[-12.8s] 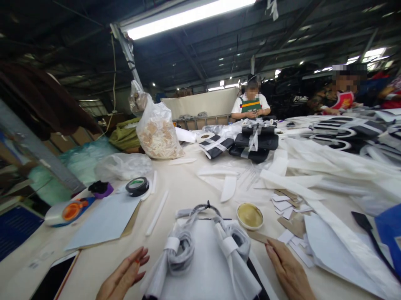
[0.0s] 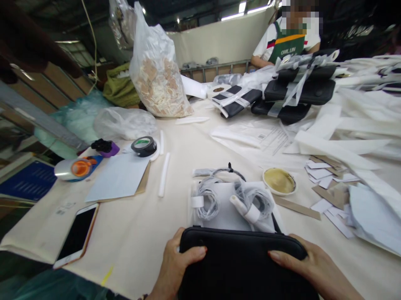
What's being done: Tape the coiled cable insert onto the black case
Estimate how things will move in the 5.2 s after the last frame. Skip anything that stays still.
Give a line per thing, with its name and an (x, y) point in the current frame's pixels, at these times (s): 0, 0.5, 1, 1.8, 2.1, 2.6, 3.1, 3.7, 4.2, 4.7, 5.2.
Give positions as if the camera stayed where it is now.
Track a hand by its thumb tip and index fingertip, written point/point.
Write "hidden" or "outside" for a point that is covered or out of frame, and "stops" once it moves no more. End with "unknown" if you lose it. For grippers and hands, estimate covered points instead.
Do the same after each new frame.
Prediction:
black zippered case: (243, 268) (244, 275) (251, 282) (241, 266) (237, 258) (222, 249) stops
coiled cable in white wrap: (254, 204) (254, 204) (254, 204) (254, 204) (254, 204) (260, 197) (262, 194) (261, 198) (262, 196) (257, 198) (257, 197)
left hand: (203, 249)/(198, 242) (201, 243)/(196, 234) (197, 244)/(193, 221) (230, 188)/(232, 177) (234, 188)/(236, 180) (235, 188)/(238, 182) (234, 188)/(240, 183) (237, 188)/(240, 182) (235, 189)/(239, 180) (237, 188)/(240, 179) (237, 187)/(242, 184)
right hand: (268, 246)/(276, 252) (267, 241)/(279, 246) (264, 239)/(277, 235) (264, 241)/(278, 238) (271, 246)/(285, 239) (255, 210)/(257, 202) (265, 206)/(271, 192) (265, 210)/(264, 200) (256, 204)/(263, 193) (269, 203)/(258, 203) (262, 193)/(256, 190)

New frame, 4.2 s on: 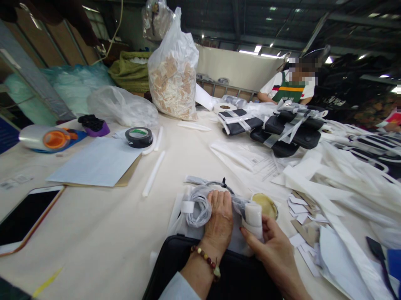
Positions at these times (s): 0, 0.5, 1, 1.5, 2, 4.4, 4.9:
coiled cable in white wrap: (252, 219) (248, 220) (246, 219) (245, 217) stops
left hand: (224, 205)/(230, 197) (226, 205)/(230, 196) (227, 204)/(231, 202) (226, 204)/(231, 201) (225, 203)/(230, 204) (221, 194)/(222, 199) unknown
right hand: (244, 227)/(251, 216) (257, 228)/(245, 225) (252, 216)/(244, 212) (252, 225)/(255, 210) (249, 235)/(260, 215) (311, 257)/(311, 244) (288, 223)/(286, 217)

